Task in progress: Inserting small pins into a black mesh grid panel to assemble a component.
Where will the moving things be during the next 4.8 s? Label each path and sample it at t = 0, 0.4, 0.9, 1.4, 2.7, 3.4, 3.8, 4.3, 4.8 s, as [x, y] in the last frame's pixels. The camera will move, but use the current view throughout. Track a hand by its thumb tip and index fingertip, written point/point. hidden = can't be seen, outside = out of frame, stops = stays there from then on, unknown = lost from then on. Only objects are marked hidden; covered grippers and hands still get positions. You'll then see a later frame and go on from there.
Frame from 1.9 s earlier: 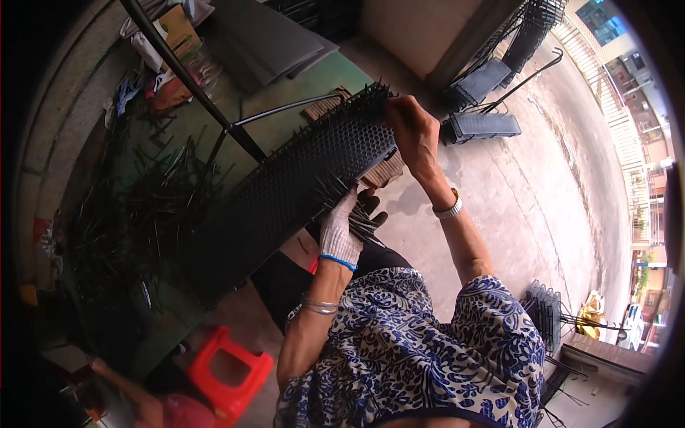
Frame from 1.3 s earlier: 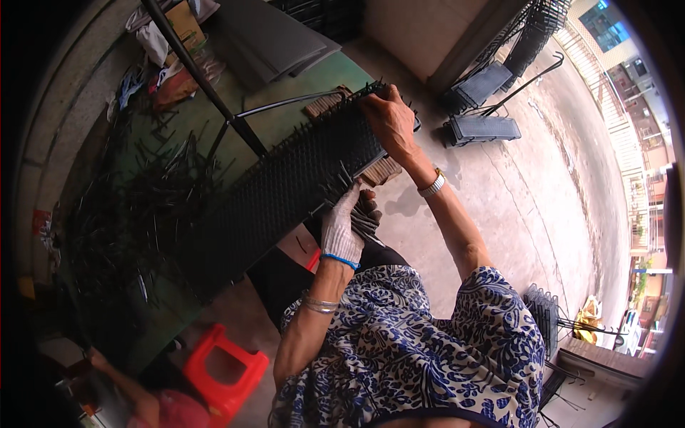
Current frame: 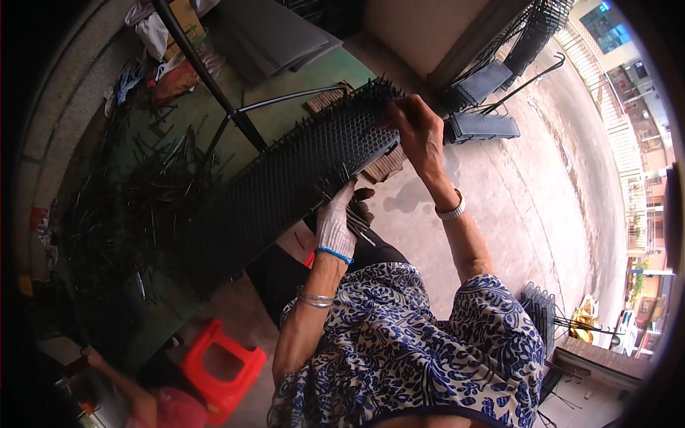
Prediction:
thin black pin: hidden hidden hidden hidden [364, 171] [363, 173] [372, 118] hidden hidden
right hand: [390, 109]/[388, 109] [379, 96]/[380, 91] [378, 101]/[378, 95] [372, 104]/[372, 98] [378, 142]/[374, 141] [366, 150]/[368, 153] [376, 100]/[376, 100] [362, 95]/[365, 94] [345, 96]/[350, 94]

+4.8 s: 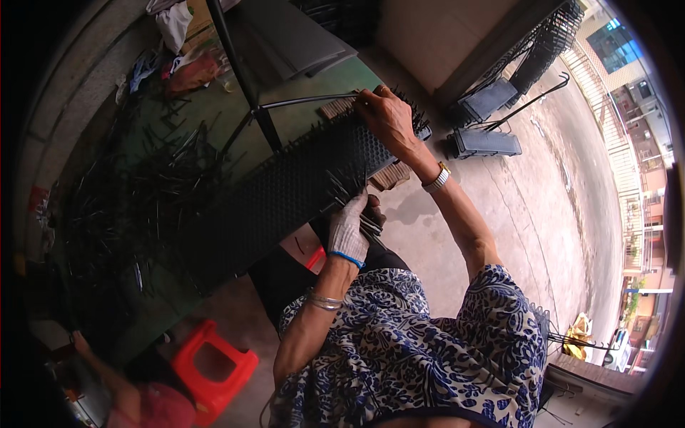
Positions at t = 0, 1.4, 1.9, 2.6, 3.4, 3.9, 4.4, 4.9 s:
right hand: [359, 104]/[363, 103] [391, 114]/[388, 112] [378, 108]/[379, 104] [365, 144]/[363, 138] [372, 160]/[369, 164] [373, 158]/[367, 161] [386, 127]/[384, 123] [376, 112]/[379, 109]

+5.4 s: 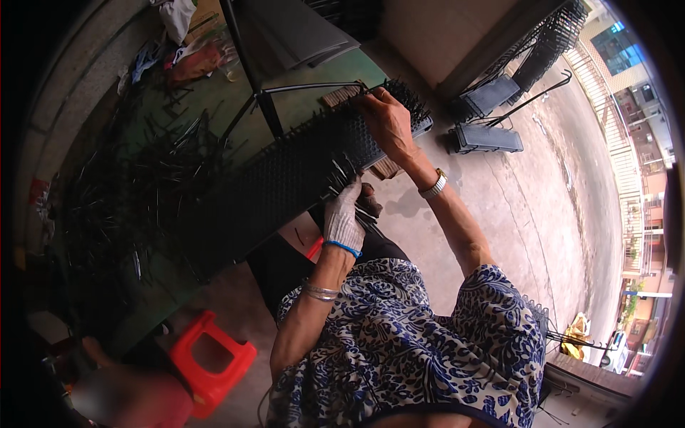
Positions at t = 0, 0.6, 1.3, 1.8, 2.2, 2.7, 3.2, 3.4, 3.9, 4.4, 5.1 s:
right hand: [361, 107]/[356, 99] [362, 124]/[366, 118] [366, 149]/[364, 148] [370, 100]/[371, 96] [368, 101]/[369, 96] [353, 109]/[353, 98] [361, 153]/[359, 156] [362, 153]/[360, 155] [365, 99]/[368, 94] [362, 102]/[362, 97] [348, 104]/[350, 100]

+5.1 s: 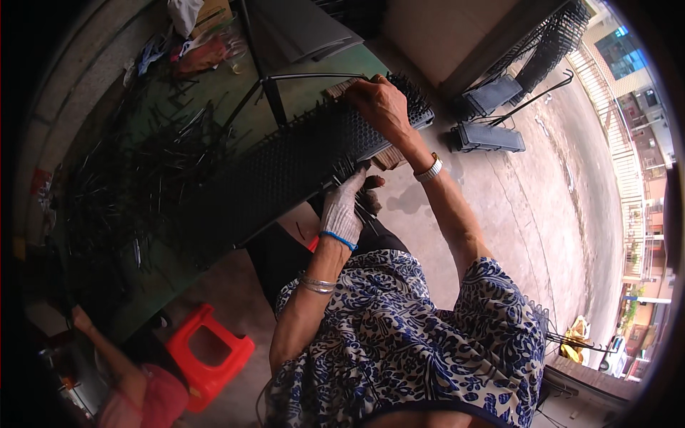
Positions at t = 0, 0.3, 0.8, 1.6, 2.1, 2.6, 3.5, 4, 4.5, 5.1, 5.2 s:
bundle of black pins: [351, 186] [349, 181] [349, 183] [346, 186] [349, 182] [348, 182] [332, 168] [345, 150] [347, 183] [322, 195] [321, 193]
left hand: [361, 167]/[367, 166] [359, 164]/[364, 164] [364, 163]/[376, 165] [357, 164]/[365, 165] [357, 162]/[366, 163] [353, 162]/[365, 164] [317, 131]/[333, 130] [364, 147]/[370, 145] [373, 176]/[374, 176] [332, 178]/[339, 179] [334, 178]/[340, 178]
right hand: [350, 96]/[351, 92] [354, 115]/[361, 109] [360, 142]/[363, 145] [367, 132]/[364, 135] [362, 94]/[359, 89] [347, 98]/[345, 94] [401, 113]/[374, 106] [383, 133]/[364, 128] [379, 162]/[375, 163] [380, 129]/[380, 126] [380, 123]/[380, 119]

